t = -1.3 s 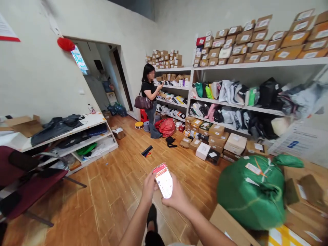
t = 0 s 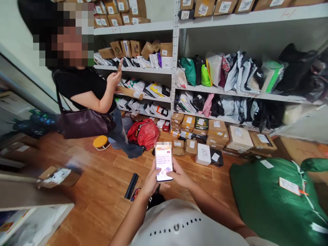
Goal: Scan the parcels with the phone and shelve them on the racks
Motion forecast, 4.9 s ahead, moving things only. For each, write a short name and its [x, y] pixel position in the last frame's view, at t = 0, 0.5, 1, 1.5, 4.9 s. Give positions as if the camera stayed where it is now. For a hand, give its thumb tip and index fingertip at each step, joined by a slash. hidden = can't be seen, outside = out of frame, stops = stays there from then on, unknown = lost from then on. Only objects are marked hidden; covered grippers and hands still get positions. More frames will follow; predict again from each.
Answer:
smartphone with lit screen: [164, 162] [152, 130] [149, 125] [151, 128] [172, 104]
left hand: [162, 168]/[158, 156] [148, 132]/[150, 127] [144, 130]/[148, 124] [143, 135]/[150, 127] unknown
right hand: [167, 174]/[165, 159] [150, 135]/[154, 128] [145, 130]/[151, 124] [156, 121]/[153, 126] [176, 100]/[171, 102]

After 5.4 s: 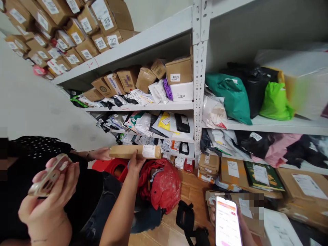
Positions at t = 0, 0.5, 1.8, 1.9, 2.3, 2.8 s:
smartphone with lit screen: [228, 224] outside hidden hidden hidden hidden
long narrow cardboard parcel: [135, 152] [157, 244] hidden hidden hidden hidden
left hand: [139, 151]/[139, 149] outside unknown
right hand: [232, 208]/[217, 207] outside unknown

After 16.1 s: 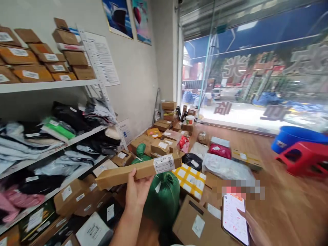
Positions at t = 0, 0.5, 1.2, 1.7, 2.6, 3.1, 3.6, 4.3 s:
smartphone with lit screen: [235, 216] hidden hidden hidden hidden hidden outside outside
long narrow cardboard parcel: [139, 171] outside hidden hidden outside outside outside outside
left hand: [137, 168]/[138, 165] outside unknown
right hand: [232, 206]/[229, 204] outside unknown

